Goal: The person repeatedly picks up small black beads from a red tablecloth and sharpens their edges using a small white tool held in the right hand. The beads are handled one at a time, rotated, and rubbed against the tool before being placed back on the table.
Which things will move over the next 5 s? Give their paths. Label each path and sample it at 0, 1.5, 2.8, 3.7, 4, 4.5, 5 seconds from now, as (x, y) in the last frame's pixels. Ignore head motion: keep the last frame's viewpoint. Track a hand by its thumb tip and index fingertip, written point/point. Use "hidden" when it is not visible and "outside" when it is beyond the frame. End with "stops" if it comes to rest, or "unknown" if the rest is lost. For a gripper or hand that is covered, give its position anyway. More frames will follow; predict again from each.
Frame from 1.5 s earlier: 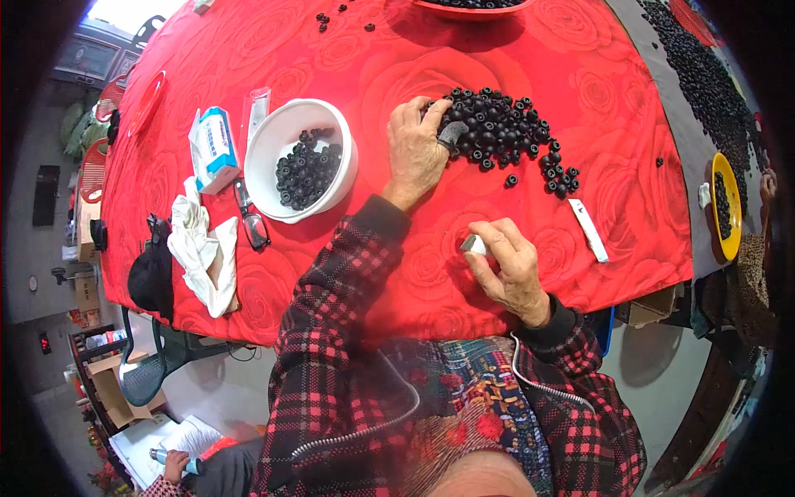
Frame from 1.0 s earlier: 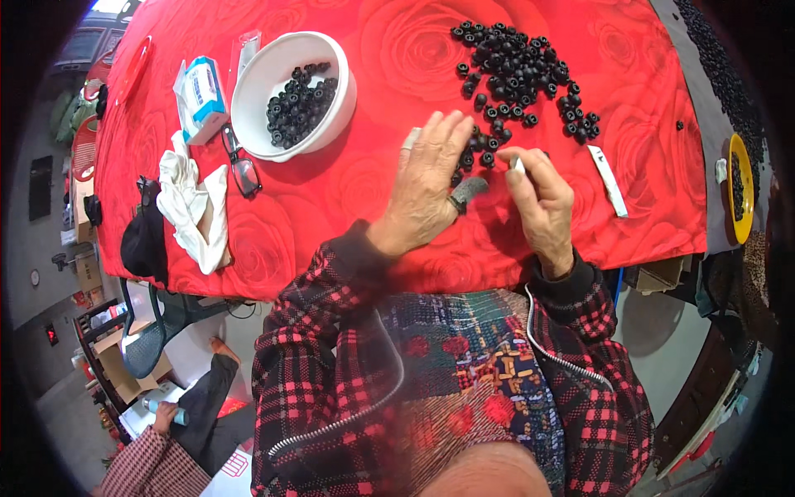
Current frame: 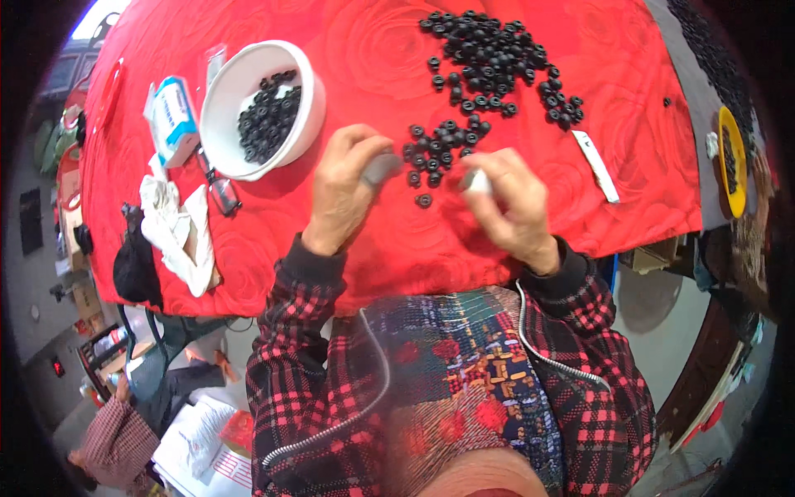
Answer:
small blade with white wrapped handle: (476, 183) (491, 267) hidden (467, 203) (466, 201) (468, 199) (499, 190)
small black bead: hidden (459, 230) (456, 218) (453, 215) (452, 216) (453, 213) (428, 188)
left hand: (387, 161)/(390, 136) (440, 240)/(462, 222) (440, 232)/(453, 203) (435, 220)/(452, 202) (435, 220)/(451, 202) (436, 214)/(452, 199) (408, 197)/(428, 176)
right hand: (469, 193)/(472, 162) (461, 256)/(464, 226) unknown

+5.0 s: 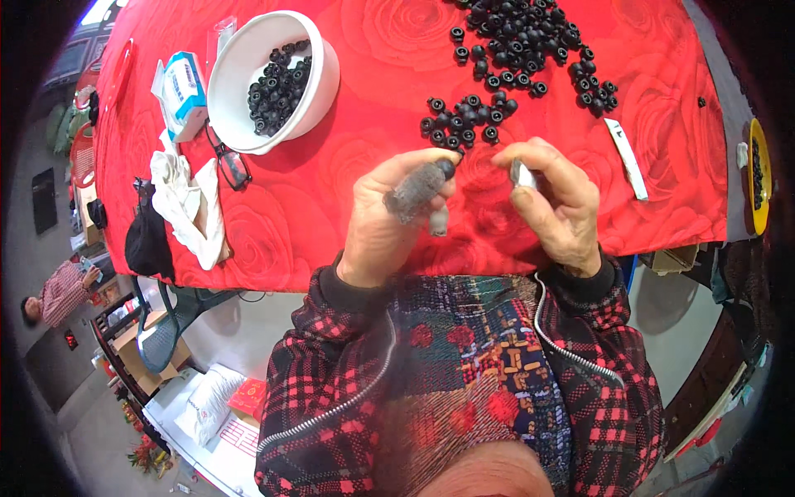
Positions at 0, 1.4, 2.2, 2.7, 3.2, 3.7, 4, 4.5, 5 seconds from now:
small blade with white wrapped handle: (522, 175) (505, 236) (517, 193) (485, 181) (485, 183) (484, 185) (457, 228) (486, 214) (508, 194)
small black bead: (445, 168) (471, 219) (460, 193) (467, 197) (471, 199) (471, 198) (432, 157) (465, 190) (457, 207)
left hand: (422, 178)/(445, 155) (451, 213)/(477, 213) (432, 198)/(463, 181) (444, 201)/(467, 183) (446, 201)/(469, 181) (448, 201)/(470, 186) (422, 166)/(449, 162) (437, 184)/(470, 179) (438, 223)/(455, 190)
right hand: (507, 198)/(503, 161) (482, 233)/(463, 204) (502, 212)/(495, 168) (489, 193)/(482, 163) (491, 196)/(483, 168) (488, 197)/(483, 170) (477, 221)/(473, 199) (475, 215)/(467, 176) (501, 214)/(490, 171)

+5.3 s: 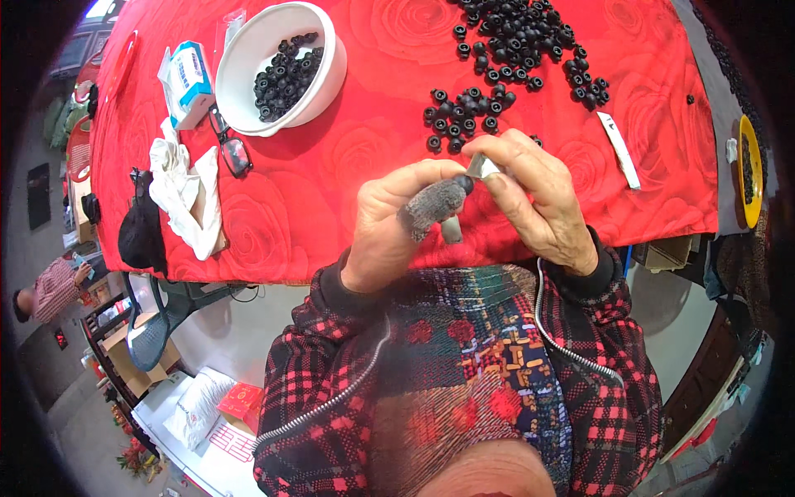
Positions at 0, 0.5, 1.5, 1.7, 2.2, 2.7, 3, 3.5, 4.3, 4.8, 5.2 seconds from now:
small blade with white wrapped handle: (482, 166) (484, 167) (488, 167) (493, 170) (488, 168) (488, 199) (485, 213) (492, 247) (470, 203) stops
small black bead: (443, 166) (443, 166) (443, 166) (443, 166) (444, 166) (460, 194) (464, 208) (466, 232) (452, 219) (456, 215) (459, 215)
left hand: (444, 190)/(464, 172) (443, 185)/(464, 170) (274, 92)/(256, 81) (325, 115)/(312, 101) (449, 173)/(448, 154) (449, 193)/(466, 198) (457, 209)/(469, 223) (462, 240)/(473, 235) (444, 234)/(456, 204) (445, 226)/(461, 202) (443, 224)/(461, 198)

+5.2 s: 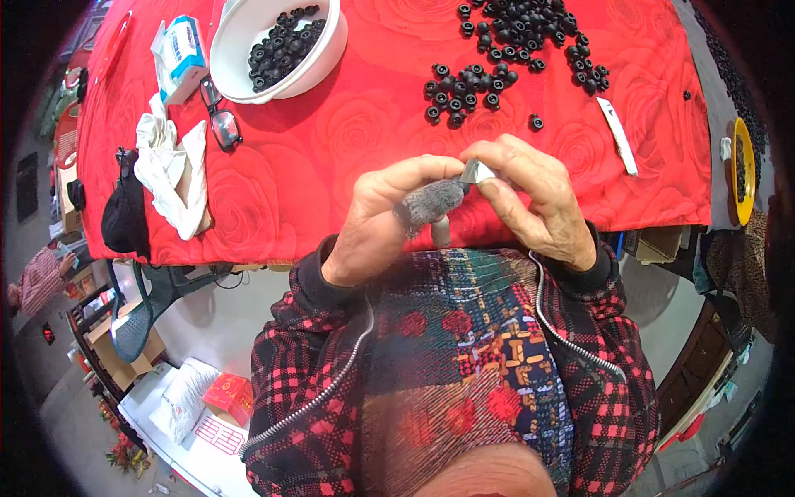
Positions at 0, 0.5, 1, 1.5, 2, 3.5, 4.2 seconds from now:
small blade with white wrapped handle: (477, 171) (477, 167) (476, 165) (490, 171) (468, 178) (495, 153) (490, 200)
small black bead: (462, 185) (463, 179) (463, 175) (433, 134) (457, 157) (451, 146) (462, 182)
left hand: (445, 193)/(463, 169) (442, 186)/(462, 166) (440, 176)/(461, 163) (411, 138)/(441, 131) (439, 158)/(462, 146) (433, 142)/(445, 124) (451, 184)/(464, 178)
right hand: (486, 187)/(474, 157) (485, 180)/(475, 155) (482, 178)/(474, 154) (484, 193)/(472, 159) (467, 184)/(462, 142) (478, 171)/(477, 129) (470, 198)/(454, 164)

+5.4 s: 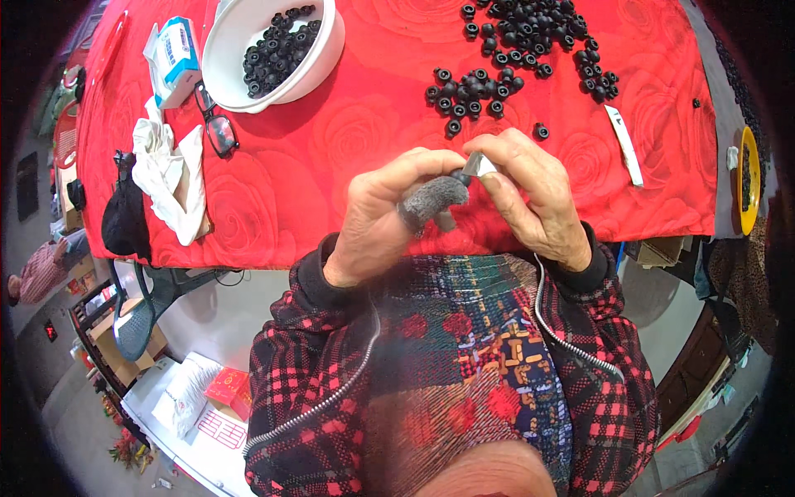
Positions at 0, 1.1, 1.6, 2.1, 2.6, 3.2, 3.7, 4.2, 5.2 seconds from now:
small blade with white wrapped handle: (478, 165) (474, 165) (471, 164) (461, 189) (472, 151) (474, 156) (471, 154) (489, 178) (488, 196)
small black bead: (461, 178) (458, 177) (456, 179) (438, 151) (456, 164) (457, 168) (455, 166) (454, 164) (434, 190)
left hand: (453, 193)/(466, 163) (445, 186)/(460, 162) (437, 179)/(456, 165) (427, 160)/(442, 146) (438, 167)/(454, 152) (441, 171)/(458, 155) (439, 168)/(455, 153) (434, 168)/(452, 151) (433, 211)/(428, 177)
right hand: (484, 177)/(478, 149) (481, 179)/(474, 151) (480, 174)/(469, 152) (474, 199)/(465, 176) (478, 161)/(470, 142) (482, 166)/(472, 149) (481, 165)/(470, 146) (481, 189)/(466, 151) (442, 213)/(448, 184)

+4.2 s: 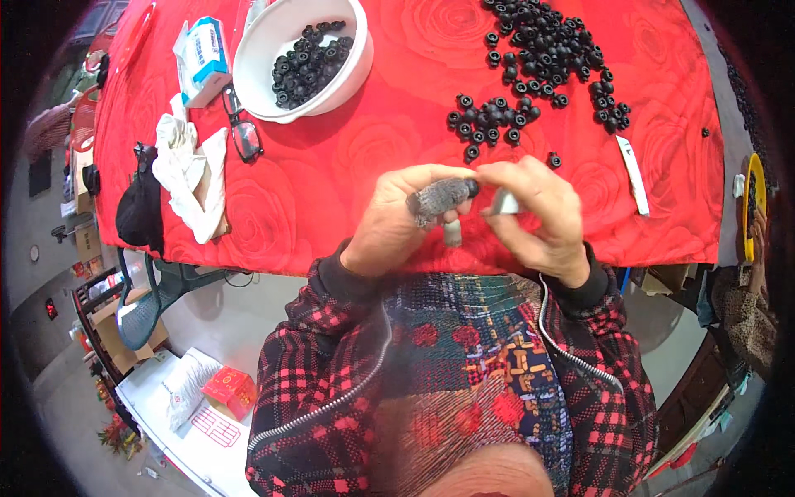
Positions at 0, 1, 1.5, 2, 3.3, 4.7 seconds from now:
small blade with white wrapped handle: (503, 203) (502, 220) (489, 286) (508, 293) (482, 209) (474, 234)
small black bead: (471, 188) (452, 212) (459, 264) (465, 247) (467, 223) (452, 185)
left hand: (452, 190)/(470, 175) (450, 231)/(448, 200) (447, 268)/(461, 247) (447, 248)/(468, 232) (444, 227)/(466, 208) (432, 190)/(458, 174)
right hand: (495, 213)/(484, 177) (458, 233)/(465, 207) (453, 276)/(454, 255) (477, 273)/(474, 242) (490, 223)/(485, 195) (482, 231)/(475, 191)

